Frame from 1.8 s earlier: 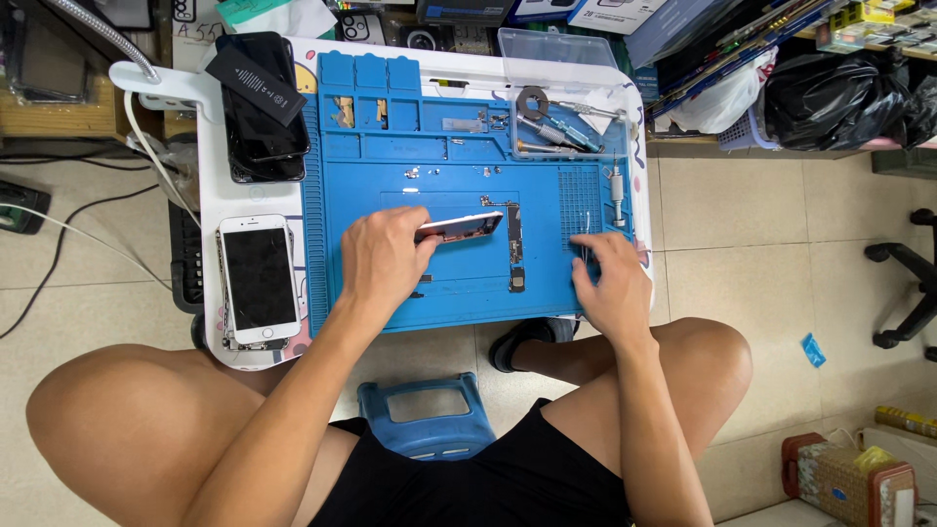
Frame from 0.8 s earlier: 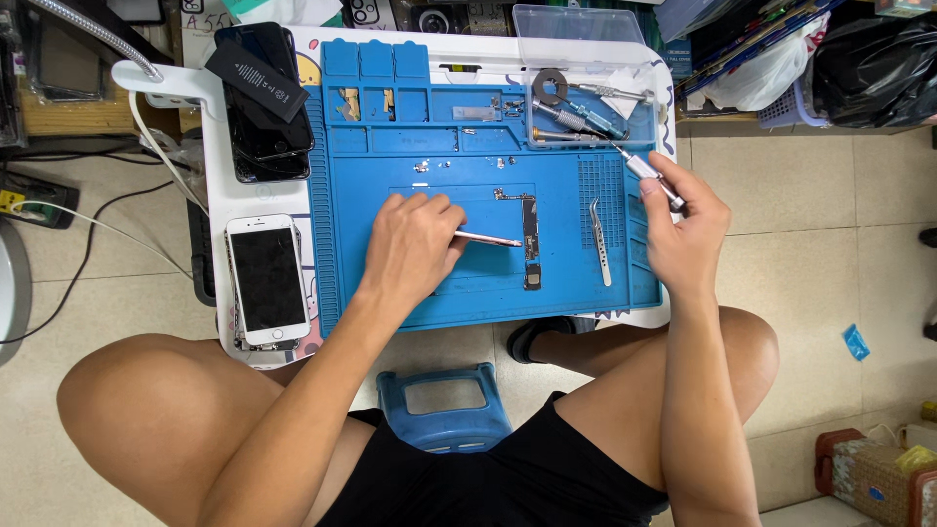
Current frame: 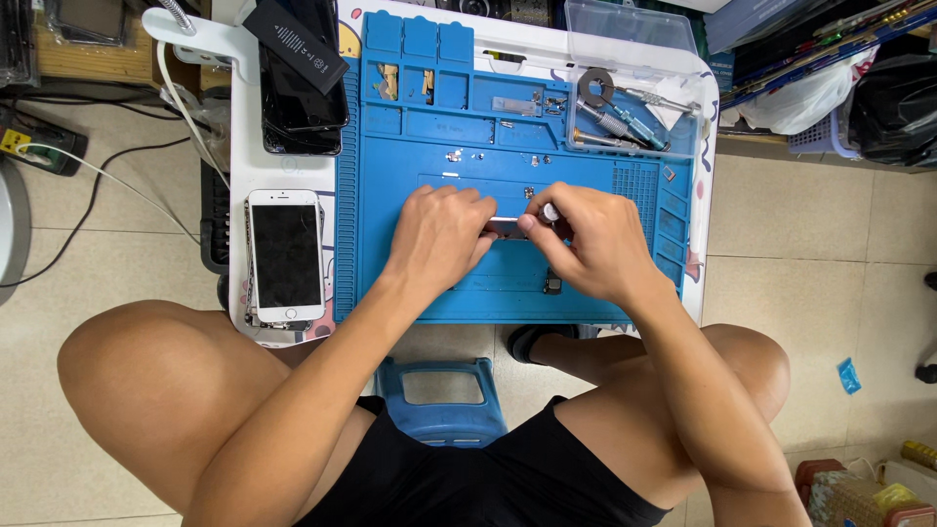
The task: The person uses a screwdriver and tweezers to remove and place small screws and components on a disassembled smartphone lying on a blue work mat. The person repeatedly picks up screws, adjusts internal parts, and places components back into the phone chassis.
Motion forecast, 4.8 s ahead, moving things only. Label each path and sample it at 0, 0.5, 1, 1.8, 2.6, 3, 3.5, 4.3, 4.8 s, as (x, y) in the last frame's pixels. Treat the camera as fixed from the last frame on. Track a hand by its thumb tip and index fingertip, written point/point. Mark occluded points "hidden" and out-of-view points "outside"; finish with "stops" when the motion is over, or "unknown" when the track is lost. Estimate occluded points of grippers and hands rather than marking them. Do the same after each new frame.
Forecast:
silver precision screwdriver: (548, 215) (540, 219) (541, 219) (530, 220) (521, 207) hidden hidden hidden hidden
right hand: (530, 212)/(533, 217) (523, 213)/(527, 219) (525, 213)/(530, 223) (520, 213)/(522, 211) (524, 200)/(517, 198) (526, 212)/(516, 202) (523, 214)/(508, 198) (516, 210)/(513, 202) (514, 214)/(514, 204)

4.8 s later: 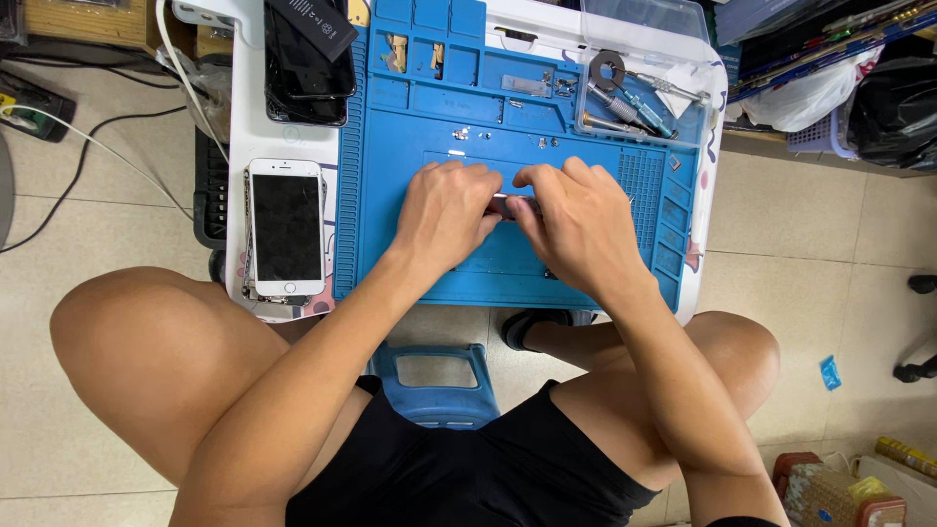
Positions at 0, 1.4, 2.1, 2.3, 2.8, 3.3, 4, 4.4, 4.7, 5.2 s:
silver precision screwdriver: hidden (533, 210) (535, 211) (554, 212) (691, 200) (684, 206) (678, 206) (677, 208) (671, 205) (661, 201)
right hand: (521, 194)/(522, 184) (515, 203)/(520, 190) (524, 211)/(529, 201) (541, 216)/(554, 205) (695, 192)/(708, 198) (679, 197)/(680, 187) (672, 204)/(678, 189) (672, 206)/(670, 188) (669, 207)/(667, 191) (654, 196)/(649, 187)

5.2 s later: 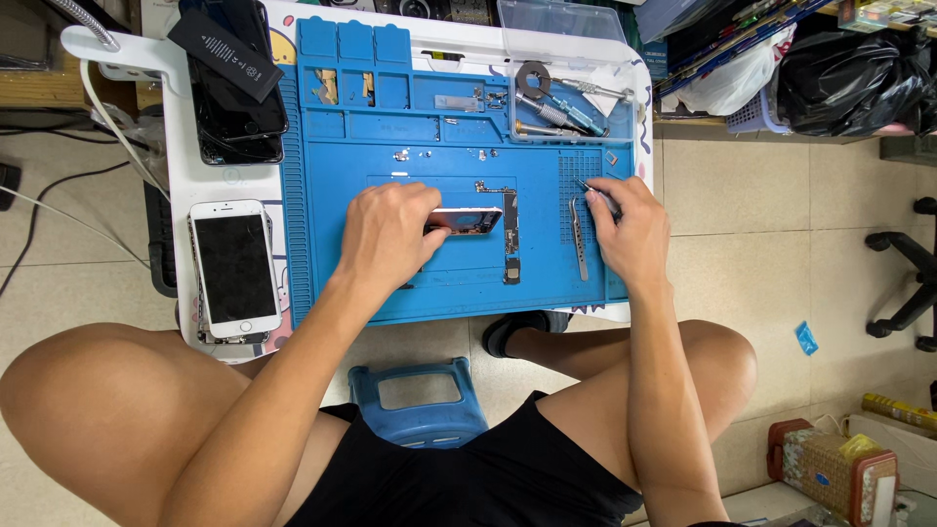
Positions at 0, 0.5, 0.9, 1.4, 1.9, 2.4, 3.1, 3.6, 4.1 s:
silver precision screwdriver: (602, 198) (594, 195) (590, 193) (598, 202) (582, 214) (518, 221) (502, 208) (501, 209) (495, 212)
right hand: (594, 193)/(589, 185) (587, 192)/(582, 182) (588, 190)/(576, 180) (596, 195)/(581, 187) (580, 215)/(569, 190) (518, 208)/(492, 213) (480, 199)/(490, 212) (478, 199)/(489, 212) (474, 201)/(481, 198)

